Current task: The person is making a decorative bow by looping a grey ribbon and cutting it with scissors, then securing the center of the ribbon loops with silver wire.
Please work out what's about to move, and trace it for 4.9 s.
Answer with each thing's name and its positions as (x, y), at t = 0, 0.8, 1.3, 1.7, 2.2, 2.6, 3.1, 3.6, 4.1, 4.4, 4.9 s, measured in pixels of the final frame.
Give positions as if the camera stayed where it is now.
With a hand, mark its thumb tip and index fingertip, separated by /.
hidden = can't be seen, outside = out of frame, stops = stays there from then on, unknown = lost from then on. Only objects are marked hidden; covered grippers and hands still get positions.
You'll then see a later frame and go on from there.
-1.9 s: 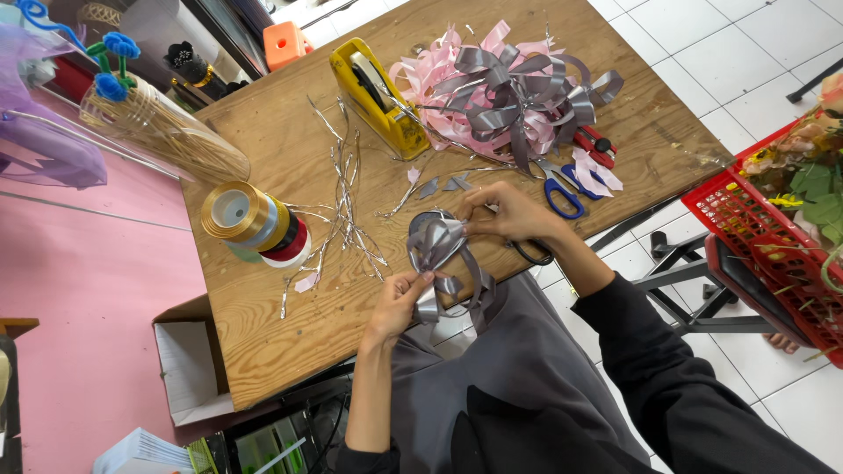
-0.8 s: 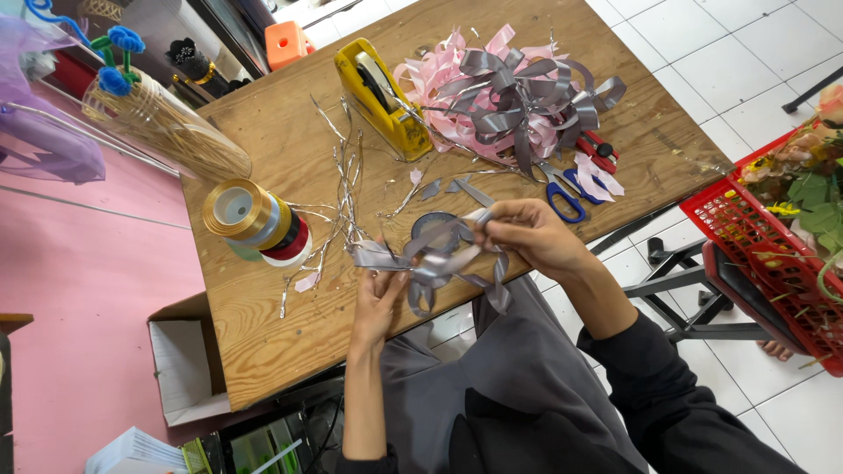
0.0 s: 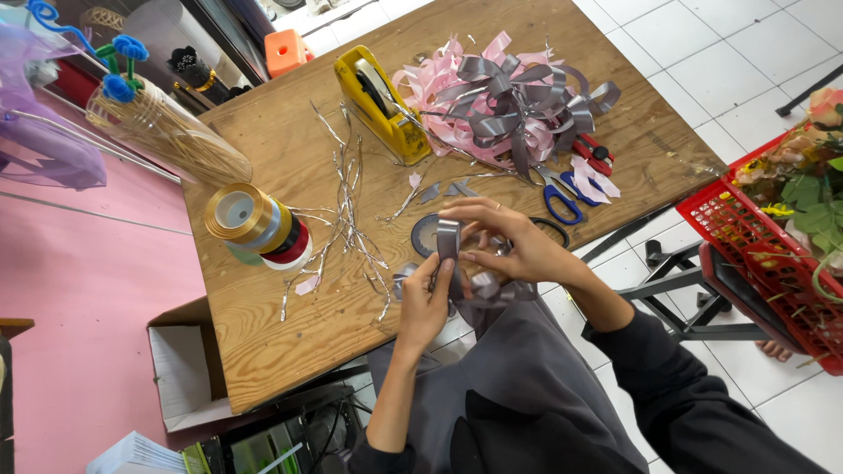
grey ribbon bow with silver wire: (464, 274) (460, 302) (473, 280) (479, 286) (485, 291) (478, 292) (479, 289) (464, 286) stops
left hand: (450, 260)/(467, 259) (462, 278)/(468, 244) (473, 270)/(471, 262) (476, 265)/(474, 253) (480, 271)/(478, 257) (485, 267)/(477, 253) (484, 259)/(472, 260) (479, 259)/(470, 244) (472, 266)/(463, 245) (474, 267)/(465, 244) (478, 269)/(460, 255)
right hand: (463, 249)/(450, 216) (484, 250)/(478, 254) (482, 246)/(474, 249) (472, 265)/(460, 251) (473, 248)/(470, 252) (474, 235)/(486, 244) (475, 232)/(492, 243) (469, 220)/(469, 228) (513, 245)/(511, 227) (470, 265)/(463, 267) (471, 251)/(465, 253)

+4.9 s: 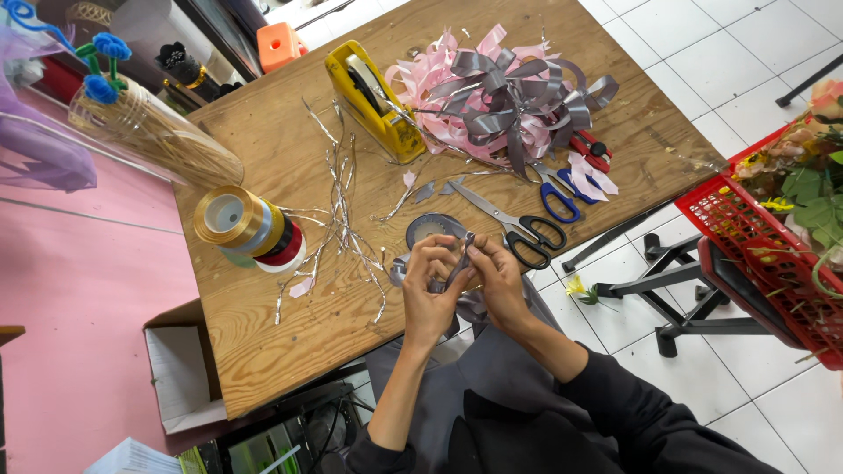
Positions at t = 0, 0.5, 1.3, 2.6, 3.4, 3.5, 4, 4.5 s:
grey ribbon bow with silver wire: (458, 290) (460, 299) (457, 275) (452, 271) (442, 256) (433, 258) (436, 254) (422, 248)
black-handled scissors: (507, 221) (507, 221) (547, 272) (468, 261) (526, 233) (519, 238) (493, 231) (470, 224)
left hand: (474, 268)/(455, 253) (472, 275)/(463, 252) (454, 236)/(442, 202) (464, 253)/(453, 223) (428, 233)/(369, 185) (426, 230)/(353, 183) (409, 283)/(408, 216) (407, 234)/(402, 244)
right hand: (467, 249)/(461, 251) (480, 242)/(482, 231) (531, 287)/(535, 262) (476, 280)/(465, 306) (509, 265)/(504, 257) (495, 268)/(507, 250) (450, 264)/(466, 245) (439, 254)/(448, 239)

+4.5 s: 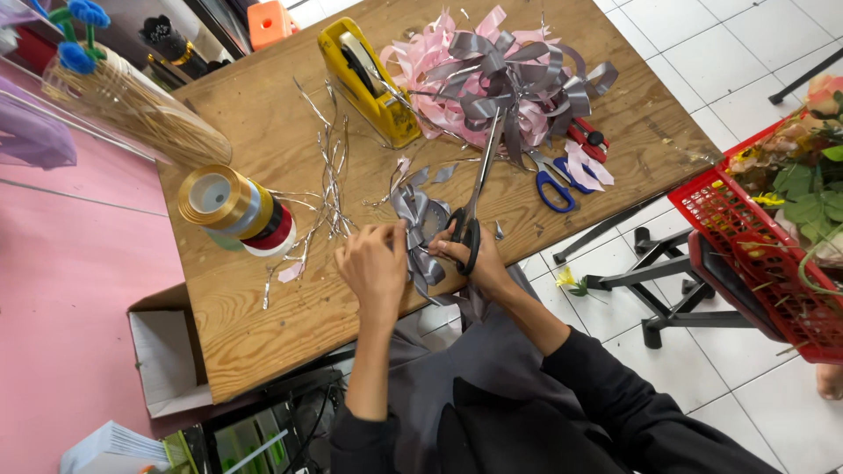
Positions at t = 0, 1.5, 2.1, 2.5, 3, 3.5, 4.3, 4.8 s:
grey ribbon bow with silver wire: (419, 237) (484, 198) (479, 198) (435, 229) (459, 229) (456, 221) (458, 230) (420, 204)
black-handled scissors: (470, 213) (548, 180) (540, 188) (544, 192) (514, 286) (477, 279) (466, 277) (511, 235)
left hand: (404, 223)/(398, 233) (398, 252)/(382, 240) (447, 253)/(435, 230) (405, 237)/(400, 213) (449, 259)/(436, 212) (454, 260)/(443, 220) (449, 270)/(445, 224) (407, 259)/(394, 210)
right hand: (435, 244)/(445, 229) (470, 196)/(485, 189) (470, 193)/(487, 199) (517, 210)/(535, 195) (540, 321)/(531, 313) (516, 304)/(493, 323) (492, 295)/(483, 324) (495, 276)/(508, 261)

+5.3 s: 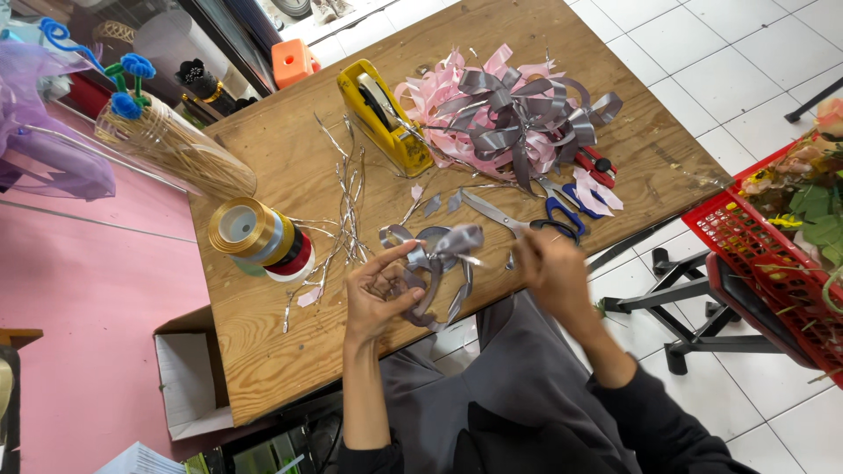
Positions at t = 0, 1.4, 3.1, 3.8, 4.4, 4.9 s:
grey ribbon bow with silver wire: (435, 253) (460, 103) stops
long grey satin ribbon: hidden (427, 278) (456, 184) (548, 238) (508, 258) (468, 265)
left hand: (426, 295)/(410, 239) (399, 244)/(371, 233) (415, 230)/(417, 229) (402, 307)/(402, 306) (455, 299)/(453, 302) (478, 276)/(477, 273)
right hand: (505, 254)/(509, 238) (442, 326)/(436, 297) (568, 232)/(548, 175) (700, 167)/(683, 147) (591, 207)/(573, 190) (478, 258)/(462, 248)

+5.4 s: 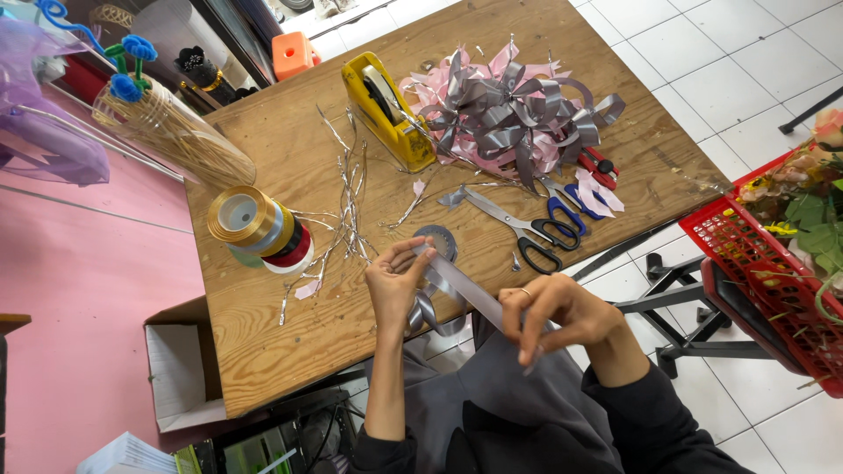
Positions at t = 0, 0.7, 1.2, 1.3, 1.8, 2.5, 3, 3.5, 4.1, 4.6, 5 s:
long grey satin ribbon: (468, 290) (457, 267) (464, 263) (462, 268) (462, 266) (465, 264) (462, 263) (468, 260) (468, 268) (425, 277) (441, 267)
left hand: (440, 253)/(426, 235) (472, 282)/(462, 247) (475, 288)/(426, 230) (459, 271)/(418, 229) (459, 268)/(410, 229) (446, 274)/(401, 234) (455, 288)/(414, 236) (435, 292)/(391, 245) (446, 284)/(410, 243) (401, 264)/(343, 241) (438, 273)/(376, 242)
right hand: (519, 359)/(516, 358) (464, 275)/(476, 220) (466, 264)/(477, 220) (461, 271)/(474, 222) (464, 260)/(462, 245) (480, 257)/(485, 249) (494, 242)/(505, 204) (502, 228)/(497, 220) (452, 300)/(452, 301) (473, 296)/(474, 292) (453, 276)/(453, 267)

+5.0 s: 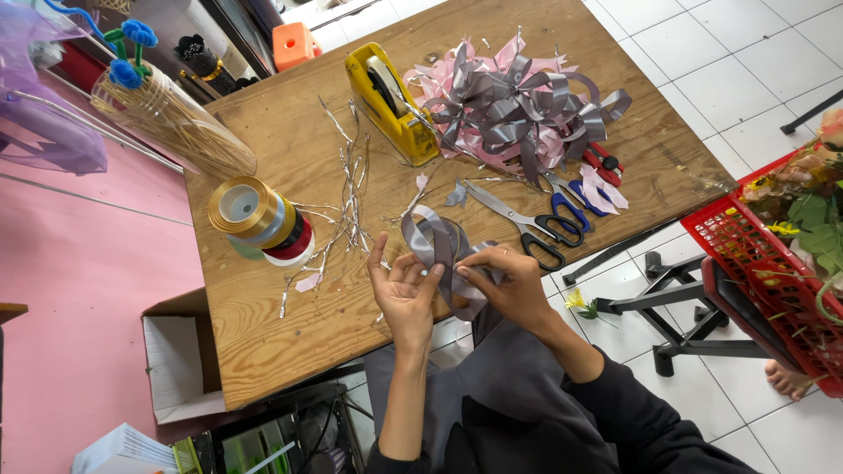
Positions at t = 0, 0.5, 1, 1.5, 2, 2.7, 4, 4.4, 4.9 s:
long grey satin ribbon: (445, 261) (454, 261) (433, 250) (439, 255) (434, 315) (462, 264) (463, 289) stops
left hand: (442, 267)/(380, 235) (452, 270)/(407, 235) (444, 260)/(384, 233) (437, 260)/(374, 235) (432, 305)/(361, 240) (463, 271)/(404, 237) (470, 297)/(418, 241) stops
right hand: (458, 270)/(458, 261) (460, 268)/(463, 270) (450, 279)/(471, 246) (454, 277)/(448, 281) (489, 231)/(484, 218) (480, 262)/(479, 225) (478, 267)/(488, 269) (472, 272)/(483, 260) (470, 285)/(477, 282)

